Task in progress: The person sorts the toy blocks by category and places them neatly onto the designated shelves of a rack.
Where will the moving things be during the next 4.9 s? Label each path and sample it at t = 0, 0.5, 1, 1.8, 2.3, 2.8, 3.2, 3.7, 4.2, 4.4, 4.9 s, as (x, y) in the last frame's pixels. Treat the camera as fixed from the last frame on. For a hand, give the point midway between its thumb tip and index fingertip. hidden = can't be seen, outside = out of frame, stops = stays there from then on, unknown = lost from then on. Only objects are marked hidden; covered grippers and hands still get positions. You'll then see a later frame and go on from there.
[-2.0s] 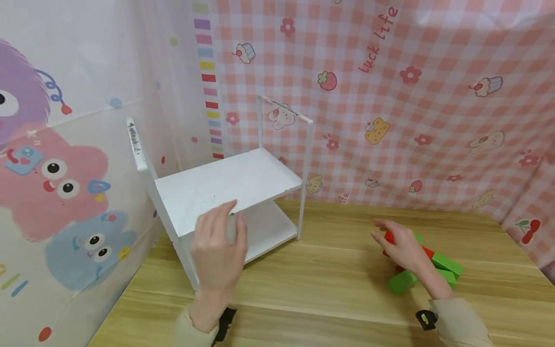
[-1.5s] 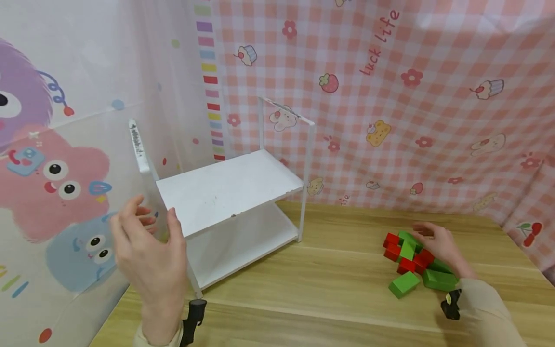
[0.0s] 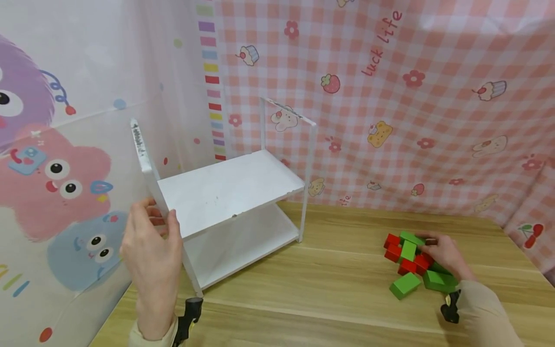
green rectangular block: (413, 239) (414, 232) (404, 212) (346, 194) (277, 196) (230, 203) (212, 205) (196, 210) stops
right hand: (409, 238) (412, 230) (402, 214) (348, 200) (282, 202) (234, 208) (215, 210) (196, 216) (204, 218) (223, 221) (297, 223)

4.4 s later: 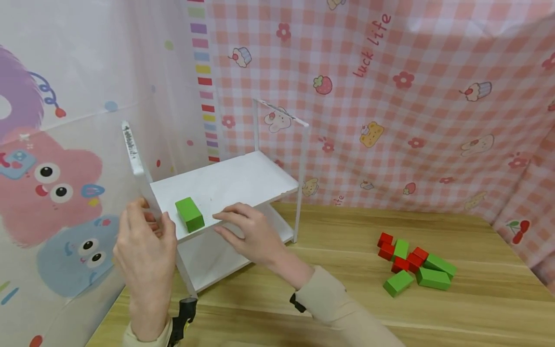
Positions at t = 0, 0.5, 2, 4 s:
right hand: (217, 222) (291, 224) (392, 243) (390, 246)

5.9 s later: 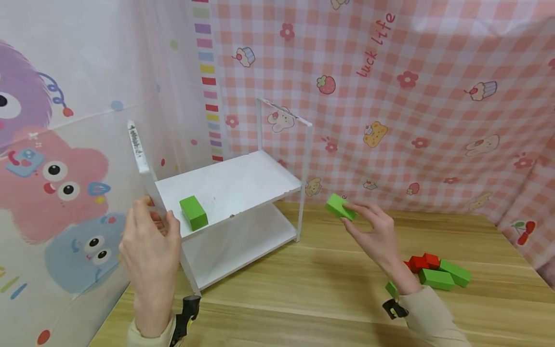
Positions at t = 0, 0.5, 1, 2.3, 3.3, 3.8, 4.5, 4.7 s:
light green rectangular block: (342, 207) (285, 200) (239, 201) (215, 201) stops
right hand: (339, 211) (287, 205) (242, 204) (216, 201) (300, 221) (354, 250) (394, 274) (395, 277)

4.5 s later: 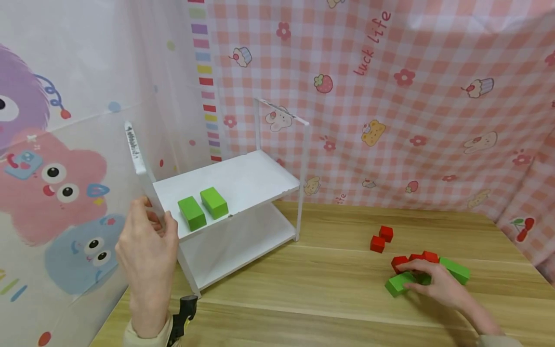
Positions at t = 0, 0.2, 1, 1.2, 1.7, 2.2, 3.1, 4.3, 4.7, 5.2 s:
green rectangular block: (401, 283) (401, 283) (396, 279) (392, 273) (379, 256) (354, 231) (289, 199) (237, 191) stops
right hand: (393, 272) (394, 275) (392, 272) (388, 268) (377, 254) (355, 232) (294, 203) (235, 191) (233, 191) (243, 193)

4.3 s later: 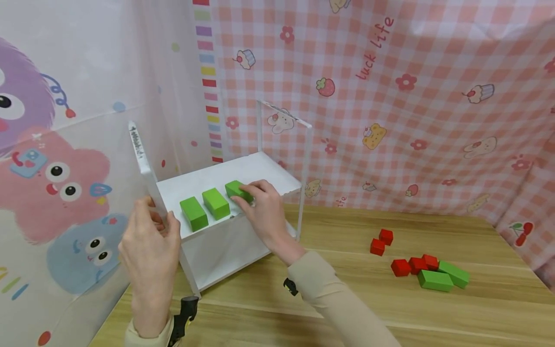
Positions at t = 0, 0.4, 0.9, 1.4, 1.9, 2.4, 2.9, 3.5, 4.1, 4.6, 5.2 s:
green rectangular block: (435, 280) (435, 280) (435, 280) (435, 280) (435, 280) (435, 280) (435, 280) (434, 279) (434, 280) (433, 277) (425, 263)
right hand: (237, 192) (235, 192) (245, 195) (286, 203) (341, 218) (393, 243) (425, 266) (426, 276) (428, 278) (426, 275) (419, 262)

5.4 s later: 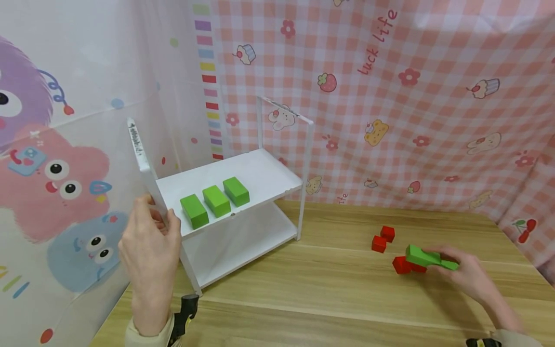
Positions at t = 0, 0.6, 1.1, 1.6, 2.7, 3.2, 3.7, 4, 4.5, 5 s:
green rectangular block: (423, 256) (398, 238) (377, 224) (346, 208) (290, 192) (269, 188) (260, 184) (255, 182) stops
right hand: (417, 255) (397, 240) (375, 228) (344, 213) (289, 197) (268, 190) (257, 185) (253, 183) (255, 180) (276, 186)

